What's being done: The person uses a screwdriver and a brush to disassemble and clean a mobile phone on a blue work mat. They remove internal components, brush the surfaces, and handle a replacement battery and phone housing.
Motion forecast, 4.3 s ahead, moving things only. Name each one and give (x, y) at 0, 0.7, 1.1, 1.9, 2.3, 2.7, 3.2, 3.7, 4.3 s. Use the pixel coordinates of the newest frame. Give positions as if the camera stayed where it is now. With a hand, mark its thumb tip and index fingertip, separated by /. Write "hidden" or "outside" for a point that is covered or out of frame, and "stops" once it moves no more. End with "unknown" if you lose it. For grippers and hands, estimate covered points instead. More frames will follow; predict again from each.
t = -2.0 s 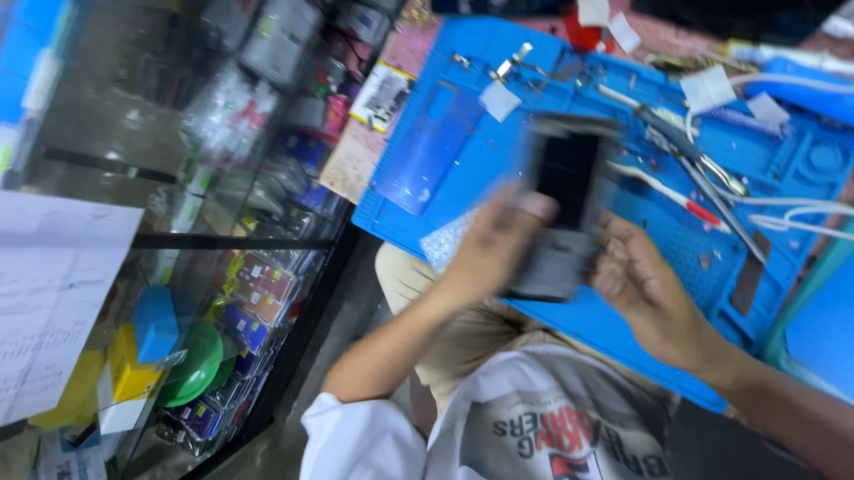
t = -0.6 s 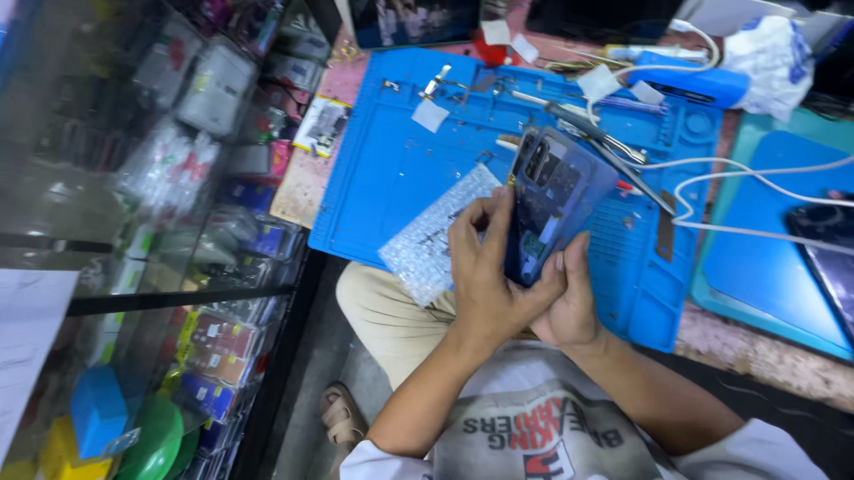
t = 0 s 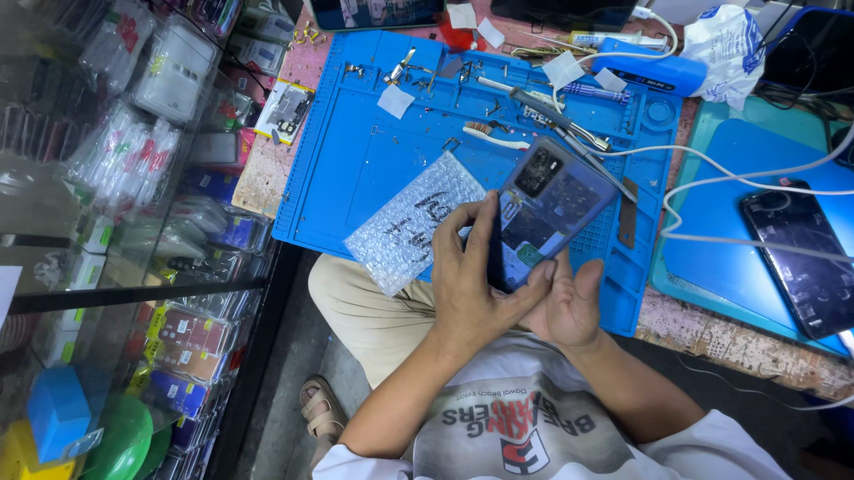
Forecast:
opened grey smartphone: (547, 213) (310, 161) (308, 132) (304, 135) (444, 144) (502, 207) (501, 206) (502, 203) (487, 204)
translucent blue phone back cover: (552, 213) (314, 157) (309, 138) (301, 159) (440, 154) (492, 218) (396, 125) (368, 134) (368, 134)
bubble wrap pouch: (415, 221) (418, 218) (679, 94) (616, 155) (515, 221) (497, 214) stops
dark-handled metal tool: (560, 119) (560, 119) (560, 119) (560, 119) (560, 119) (560, 119) (560, 119) (553, 127) (562, 148)
left hand: (546, 271)/(489, 195) (342, 197)/(283, 154) (337, 171)/(269, 127) (329, 183)/(259, 119) (433, 191)/(411, 115) (483, 246)/(486, 170) (416, 174)/(413, 86) (474, 242)/(500, 161) (531, 147)/(544, 129)
right hand: (607, 267)/(532, 213) (495, 219)/(472, 204) (700, 168)/(705, 165) (648, 218)/(647, 202) (577, 262)/(561, 235) (573, 242)/(581, 229) (623, 196)/(631, 181) (578, 142)/(594, 133) (565, 174)/(578, 161)

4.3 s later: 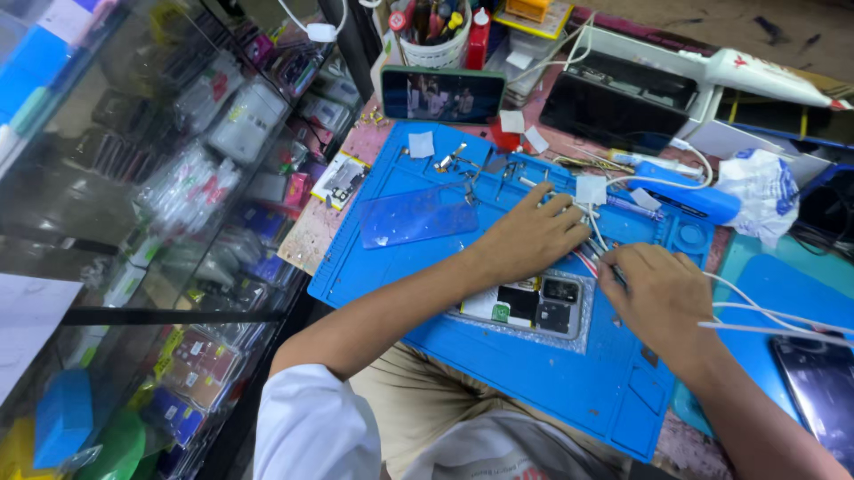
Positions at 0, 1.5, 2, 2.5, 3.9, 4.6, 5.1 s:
translucent blue phone back cover: (418, 216) (418, 216) (418, 216) (418, 216) (433, 227) (422, 205) (422, 205)
blue precision screwdriver: (635, 207) (635, 207) (635, 207) (632, 214) (649, 264) (664, 236) (675, 235)
long metal tweezers: hidden hidden (622, 245) (703, 224) stops
right hand: (596, 272)/(610, 262) (610, 245)/(627, 240) (632, 252)/(648, 240) (644, 237)/(661, 218) (632, 272)/(657, 239) (659, 241)/(689, 233) (667, 237)/(699, 223)

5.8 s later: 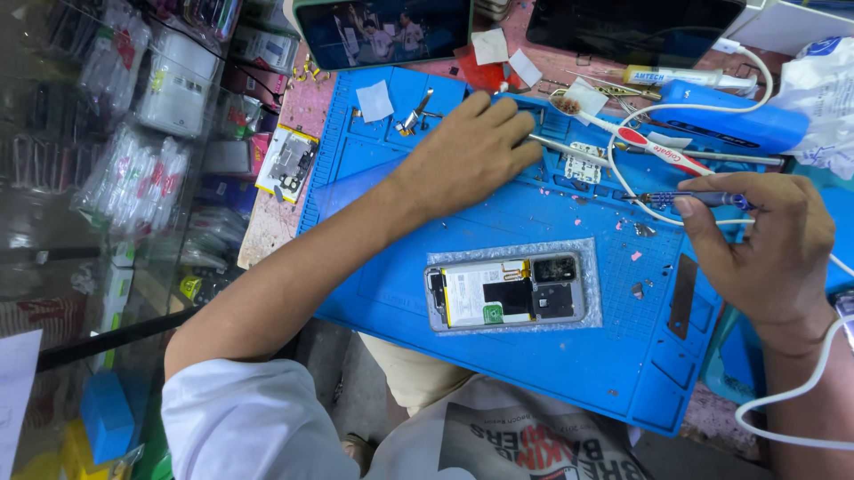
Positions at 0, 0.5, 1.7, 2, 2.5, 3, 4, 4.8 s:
opened grey smartphone: (506, 289) (506, 289) (525, 285) (516, 295) (525, 296) (539, 300) (523, 296) (509, 294)
blue precision screwdriver: (690, 199) (690, 190) (558, 247) (466, 259) (507, 238) (559, 154) (467, 269) hidden
white charging cable: (834, 327) (834, 327) (834, 327) (834, 327) (834, 327) (824, 258) (834, 223) (834, 223)
left hand: (516, 159)/(517, 153) (509, 182)/(515, 148) (471, 344)/(406, 251) (474, 351)/(385, 258) (476, 348)/(395, 263) outside (483, 343)/(441, 276) (480, 328)/(436, 266)
right hand: (685, 202)/(731, 184) (689, 198)/(733, 179) (546, 251)/(574, 215) (461, 260)/(457, 229) (505, 238)/(528, 203) (590, 143)/(604, 141) (462, 280)/(462, 255) (443, 272)/(451, 254)

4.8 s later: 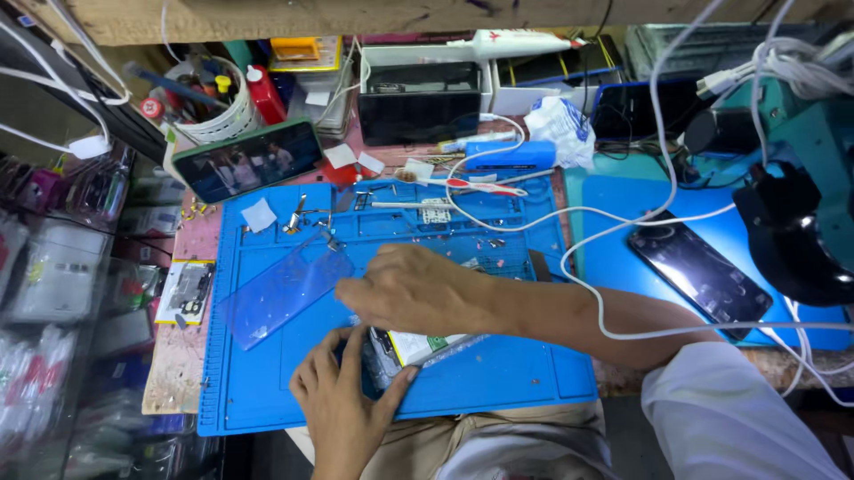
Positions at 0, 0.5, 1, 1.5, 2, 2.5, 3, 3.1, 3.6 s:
blue precision screwdriver: hidden hidden hidden hidden (373, 316) hidden hidden hidden (369, 350)
left hand: (410, 372)/(357, 330) (368, 328)/(362, 306) (378, 325)/(362, 305) (414, 350)/(374, 316) (419, 365)/(372, 320) (415, 370)/(368, 320) (379, 348)/(371, 332) (383, 351)/(375, 333) (384, 351)/(375, 340)
right hand: (359, 322)/(360, 303) (358, 321)/(353, 307) (363, 324)/(353, 304) (366, 312)/(359, 281) (371, 307)/(352, 287) (359, 319)/(341, 293) (369, 342)/(346, 319) (371, 351)/(344, 327) (383, 356)/(378, 340)

